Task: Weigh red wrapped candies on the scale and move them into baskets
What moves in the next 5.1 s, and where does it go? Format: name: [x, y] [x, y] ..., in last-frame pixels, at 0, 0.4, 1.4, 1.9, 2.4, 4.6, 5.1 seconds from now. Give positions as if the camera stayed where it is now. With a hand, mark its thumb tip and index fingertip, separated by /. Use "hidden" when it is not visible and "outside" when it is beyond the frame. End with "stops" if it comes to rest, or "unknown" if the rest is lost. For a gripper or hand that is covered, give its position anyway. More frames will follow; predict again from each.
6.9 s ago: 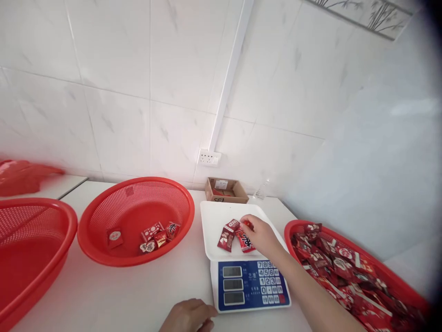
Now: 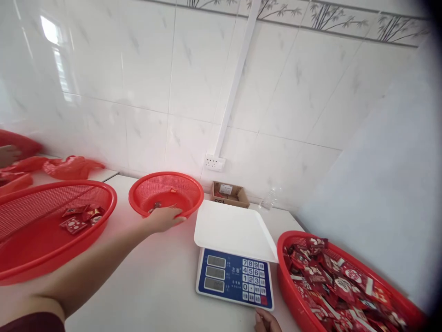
red mesh basket with white sticker: [166, 196] [154, 188] [159, 193] stops
left hand: [187, 219]/[184, 211] [170, 210]/[170, 202] [185, 253]/[187, 251] [187, 259]/[190, 258] [188, 261]/[192, 261] unknown

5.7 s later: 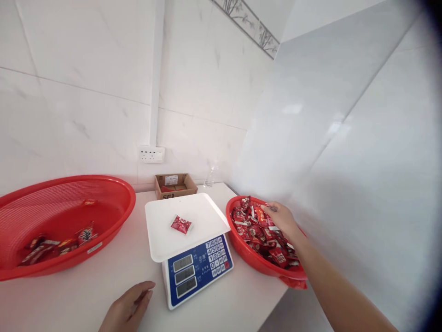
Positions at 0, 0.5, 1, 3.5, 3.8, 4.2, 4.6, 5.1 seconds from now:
small orange-red candy packet: [261, 214] [193, 238] stops
red candy packet with white label: hidden hidden hidden hidden [238, 227] [191, 226] stops
red candy packet with white spots: hidden hidden hidden [264, 228] [244, 215] [211, 214] [241, 256] hidden
right hand: [262, 205]/[264, 208] [196, 208]/[198, 212] [199, 215]/[201, 213] [259, 227]/[257, 228] [237, 216]/[235, 215] [204, 215]/[205, 215] [253, 228]/[253, 223] [222, 274]/[228, 257]

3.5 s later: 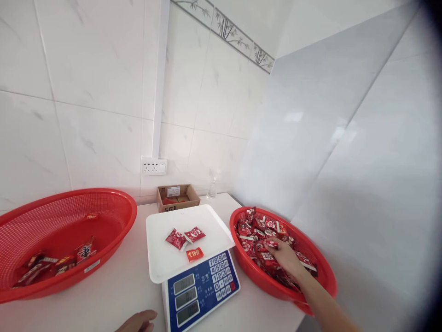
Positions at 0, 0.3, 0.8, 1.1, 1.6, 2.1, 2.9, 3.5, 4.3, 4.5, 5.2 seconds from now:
red candy packet with white lettering: [195, 234] [195, 234] [195, 234] [195, 234] [195, 234] [195, 234] [195, 234] [192, 233] [184, 229] stops
red candy packet with white label: hidden [243, 244] [193, 242] stops
red candy packet with white spots: [271, 244] [248, 230] [213, 229] [247, 278] hidden hidden hidden hidden hidden hidden hidden
right hand: [266, 243]/[263, 244] [241, 231]/[239, 230] [205, 230]/[207, 230] [259, 244]/[259, 238] [227, 299]/[233, 278] [232, 296]/[236, 281] [233, 298]/[234, 283] [180, 263]/[183, 237] [235, 238]/[234, 227] unknown

